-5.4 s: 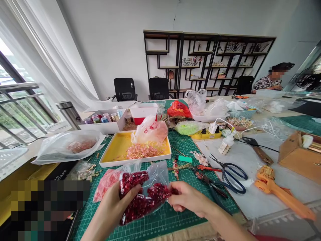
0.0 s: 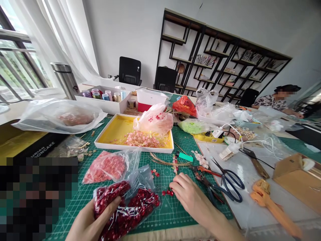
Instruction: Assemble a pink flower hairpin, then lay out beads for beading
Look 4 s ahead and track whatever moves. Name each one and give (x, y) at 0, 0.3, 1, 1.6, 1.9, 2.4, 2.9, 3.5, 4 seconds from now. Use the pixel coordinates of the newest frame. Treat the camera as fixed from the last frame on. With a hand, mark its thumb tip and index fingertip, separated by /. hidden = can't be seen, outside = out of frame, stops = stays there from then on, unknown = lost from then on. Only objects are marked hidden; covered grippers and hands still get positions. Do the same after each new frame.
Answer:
bunch of loose red beads: (168, 193) (168, 193) (178, 187) (186, 183) stops
right hand: (178, 188)/(172, 193) (178, 188)/(172, 188) (175, 190)/(170, 189) (163, 198)/(156, 201) (162, 198)/(160, 203) (169, 186)/(165, 190) (155, 201)/(151, 200) (158, 202)/(159, 201) (158, 203)/(160, 201)

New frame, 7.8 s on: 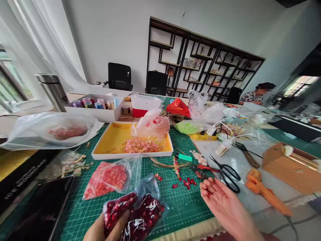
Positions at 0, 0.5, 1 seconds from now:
right hand: (212, 180)/(211, 179) (210, 179)/(207, 181) (181, 184)/(176, 190)

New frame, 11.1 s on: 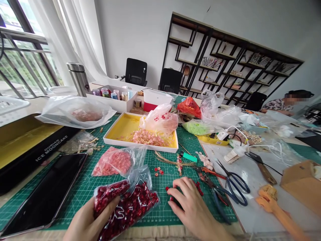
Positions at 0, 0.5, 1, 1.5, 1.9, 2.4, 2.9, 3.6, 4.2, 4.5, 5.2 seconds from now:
bunch of loose red beads: (172, 194) (180, 191) (190, 188) stops
right hand: (173, 198)/(169, 197) (185, 190)/(181, 193) (156, 202)/(154, 205) (169, 184)/(168, 191) (164, 186)/(161, 192) (159, 195)/(158, 202) (163, 185)/(165, 190) (164, 189)/(164, 196) (163, 190)/(159, 184) (174, 183)/(171, 189) (155, 201)/(151, 197)

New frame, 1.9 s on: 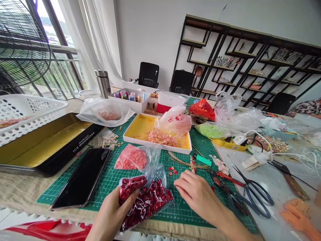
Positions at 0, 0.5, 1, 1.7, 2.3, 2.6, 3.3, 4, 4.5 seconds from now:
right hand: (179, 185)/(176, 191) (174, 194)/(173, 200) (178, 184)/(180, 189) (178, 188)/(179, 195) (178, 189)/(174, 183) (188, 183)/(185, 189) (170, 199)/(166, 194) (167, 196)/(158, 194) (168, 206)/(170, 202)

